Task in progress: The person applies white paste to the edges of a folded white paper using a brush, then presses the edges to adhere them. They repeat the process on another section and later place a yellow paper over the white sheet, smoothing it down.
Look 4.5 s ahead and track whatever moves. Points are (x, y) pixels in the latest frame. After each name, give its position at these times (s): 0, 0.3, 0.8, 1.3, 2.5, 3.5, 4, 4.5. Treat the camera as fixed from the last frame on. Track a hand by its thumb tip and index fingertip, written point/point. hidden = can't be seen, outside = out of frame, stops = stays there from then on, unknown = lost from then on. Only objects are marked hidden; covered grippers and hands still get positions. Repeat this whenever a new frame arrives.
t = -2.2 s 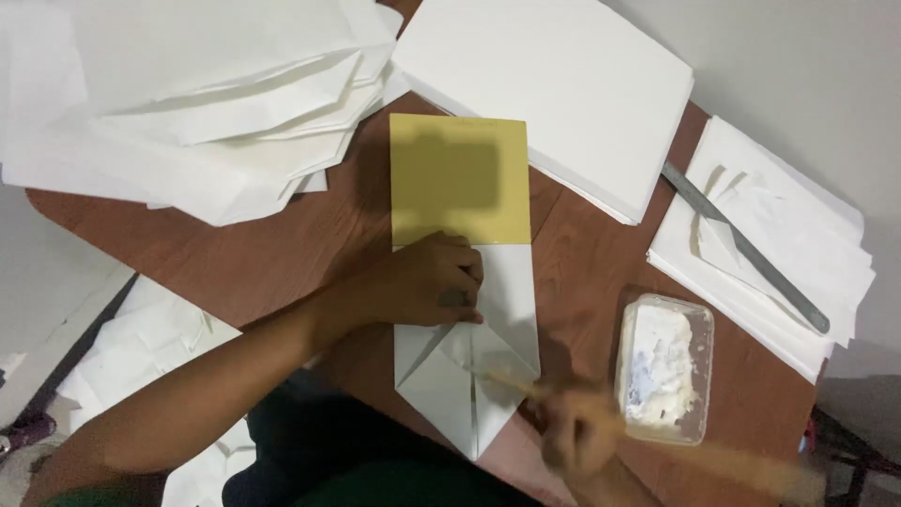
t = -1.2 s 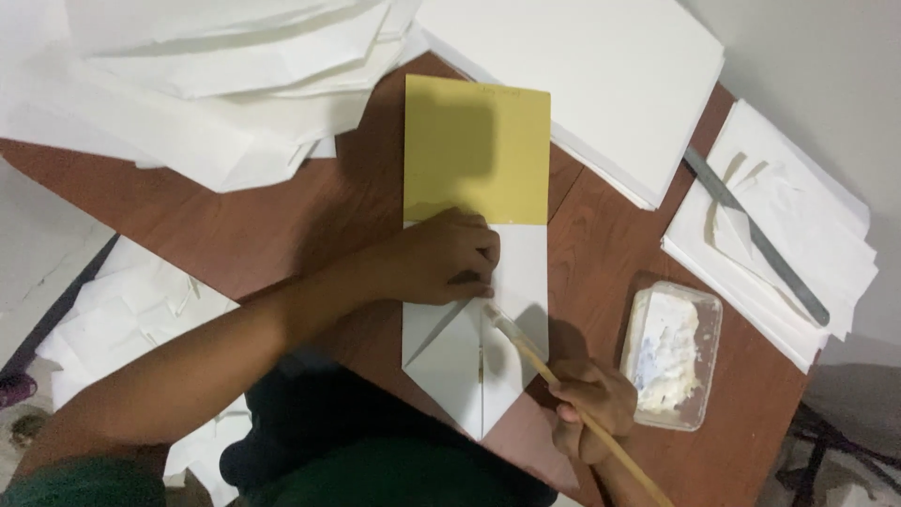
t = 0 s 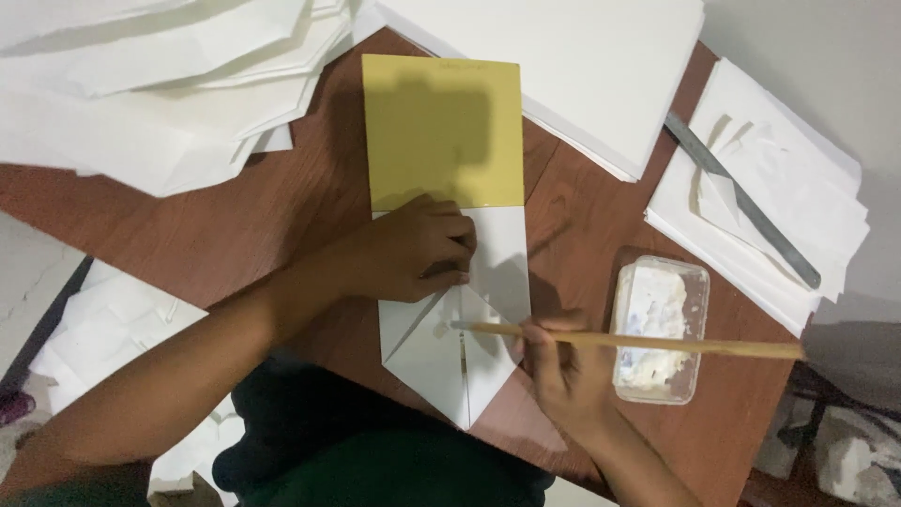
long wooden paste brush: (631, 341) (632, 384) (586, 411) (552, 409) (668, 400) (662, 368) (684, 325) (669, 303)
right hand: (535, 328)/(529, 331) (528, 347)/(522, 385) (526, 367)/(517, 361) (526, 395)/(520, 382) (577, 362)/(564, 357) (572, 333)/(558, 333) (621, 306)/(604, 325) (605, 289)/(579, 303)

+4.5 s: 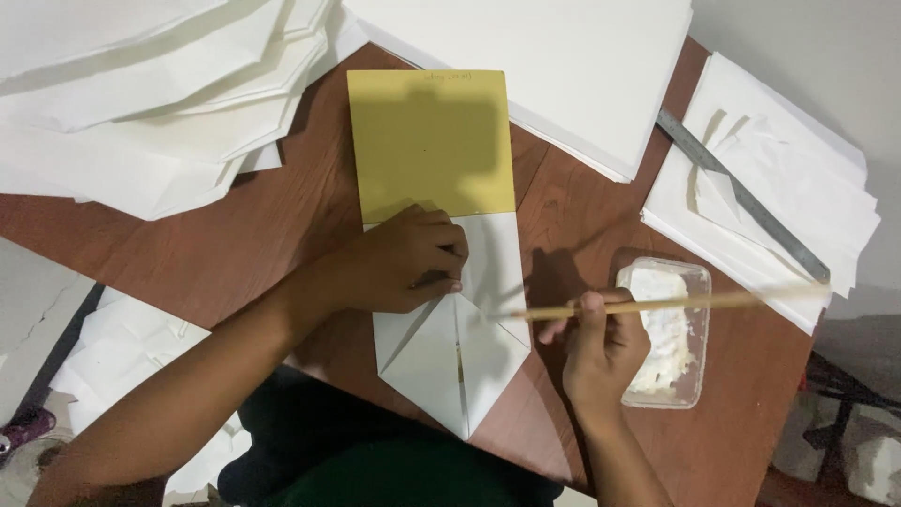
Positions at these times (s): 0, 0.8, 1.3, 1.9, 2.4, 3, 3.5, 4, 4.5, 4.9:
long wooden paste brush: (662, 304) (700, 405) (668, 470) (656, 352) (673, 345) stops
left hand: (463, 285)/(446, 290) (460, 272)/(458, 279) (546, 444)/(560, 361) (644, 270)/(661, 291) (666, 273)/(672, 270) (425, 354)/(423, 330) (413, 342)/(412, 334) (420, 345)/(413, 337) (407, 348)/(430, 347) (395, 376)/(428, 354)
right hand: (595, 292)/(572, 307) (615, 364)/(606, 356) (611, 421)/(618, 416) (705, 450)/(710, 448) (711, 432)/(719, 432) (576, 419)/(583, 412) (487, 337)/(489, 326) (494, 337)/(489, 333) (508, 349)/(486, 335) (467, 389)/(455, 364)

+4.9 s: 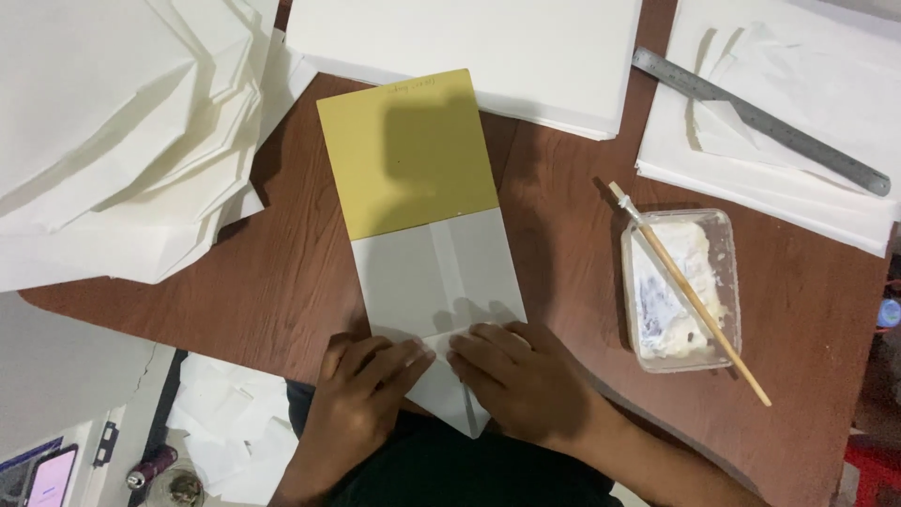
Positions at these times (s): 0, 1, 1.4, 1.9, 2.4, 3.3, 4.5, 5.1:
folded white paper bag with yellow card insert: (429, 246) (425, 251) (426, 251) (425, 252) (425, 260) (459, 221) (457, 246) (456, 241)
left hand: (404, 377)/(427, 352) (436, 403)/(445, 357) (436, 405)/(451, 362) (428, 403)/(442, 376) (400, 371)/(362, 324) (423, 386)/(429, 351) (437, 394)/(444, 395) (435, 406)/(435, 398)
right hand: (475, 380)/(452, 357) (456, 414)/(459, 350) (463, 419)/(452, 357) (487, 410)/(464, 379) (482, 352)/(517, 297) (468, 423)/(478, 403) (481, 404)/(489, 399) (488, 404)/(490, 395)

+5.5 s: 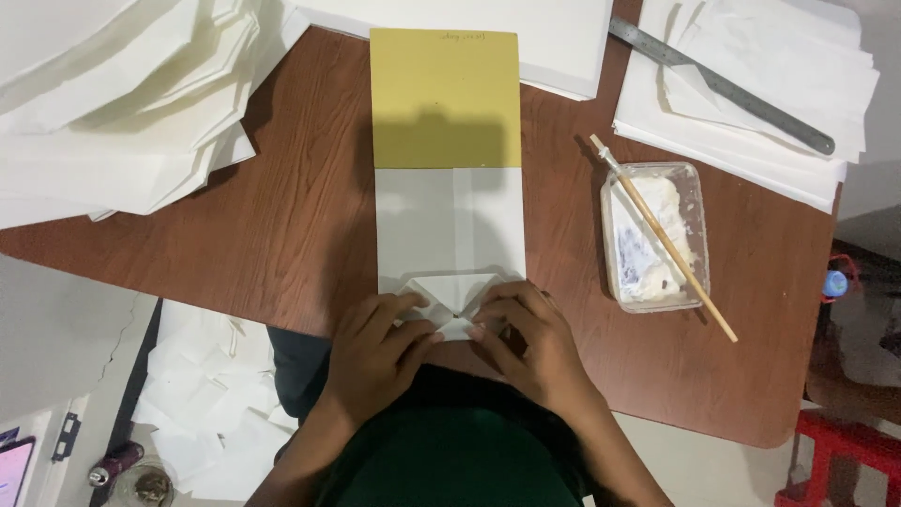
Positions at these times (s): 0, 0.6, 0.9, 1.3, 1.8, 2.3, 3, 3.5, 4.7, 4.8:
folded white paper bag with yellow card insert: (449, 186) (450, 186) (447, 185) (447, 186) (447, 186) (447, 186) (448, 185) (448, 192) (456, 130) (461, 113)
left hand: (436, 334)/(429, 326) (443, 320)/(435, 317) (449, 318)/(446, 312) (449, 310)/(448, 310) (444, 316)/(447, 311) (439, 315)/(448, 309) (432, 313)/(448, 301) (449, 352)/(445, 303) (415, 224)/(372, 155) (421, 190)/(385, 121)
right hand: (472, 331)/(477, 314) (471, 322)/(471, 312) (473, 321)/(471, 314) (469, 312)/(473, 313) (468, 304)/(477, 311) (475, 325)/(493, 311) (479, 295)/(487, 295) (460, 354)/(476, 297) (544, 253)/(549, 216) (589, 233)/(584, 201)

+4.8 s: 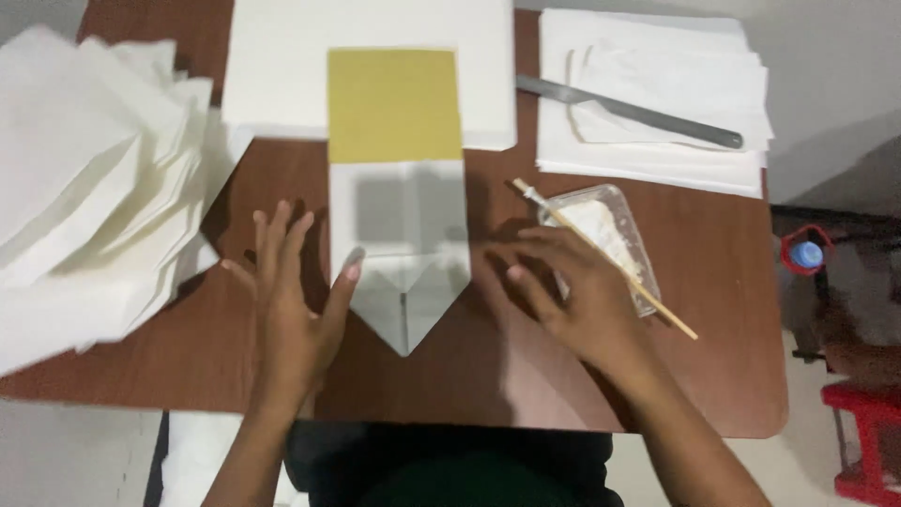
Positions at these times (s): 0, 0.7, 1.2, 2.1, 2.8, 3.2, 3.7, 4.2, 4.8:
long wooden paste brush: (605, 258) (757, 256) (802, 239) (748, 303) (701, 269) (703, 316) (702, 333) (703, 317) (724, 341)
clear plastic tub of white paste: (601, 249) (589, 266) (568, 268) (566, 282) stops
left hand: (354, 268)/(312, 215) (558, 284)/(569, 217) (554, 303)/(550, 203) (551, 323)/(543, 216) (550, 323)/(543, 215) (545, 324)/(540, 215) (545, 322)/(539, 214) (549, 319)/(541, 212) (542, 324)/(540, 215)
right hand: (512, 273)/(504, 245) (769, 210)/(706, 202) (732, 234)/(718, 239) (645, 271)/(629, 277) (605, 263)/(594, 277) (608, 274)/(594, 258) (606, 276)/(590, 270) (617, 269)/(593, 268) (626, 268)/(608, 265)

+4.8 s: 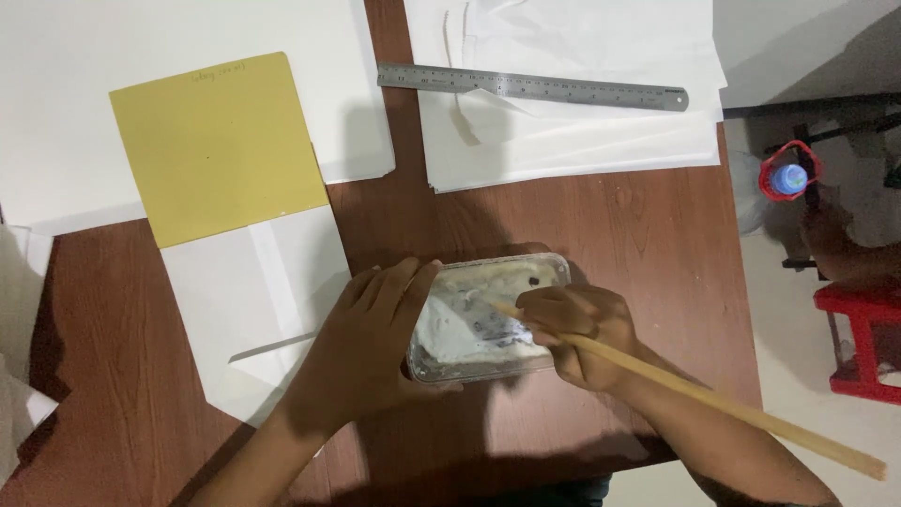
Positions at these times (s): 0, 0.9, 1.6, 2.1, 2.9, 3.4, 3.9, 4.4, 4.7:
long wooden paste brush: (676, 383) (687, 328) (675, 346) (677, 361) (763, 268) (725, 391) outside (378, 489) outside
folded white paper bag with yellow card insert: (251, 251) (251, 251) (251, 251) (251, 251) (251, 251) (255, 261) (254, 255) (267, 244) (263, 244)
left hand: (463, 391)/(435, 266) (459, 390)/(435, 265) (462, 391)/(434, 265) (461, 392)/(432, 265) (473, 413)/(418, 266) (276, 401)/(254, 311) (248, 433)/(245, 300) (268, 418)/(251, 296) (266, 424)/(248, 298)
right hand: (549, 316)/(529, 313) (557, 307)/(546, 311) (546, 318)/(534, 313) (546, 328)/(533, 323) (702, 253)/(705, 241) (654, 342)/(674, 353) (285, 486)/(254, 485) (284, 483)/(301, 467) (282, 477)/(279, 478)

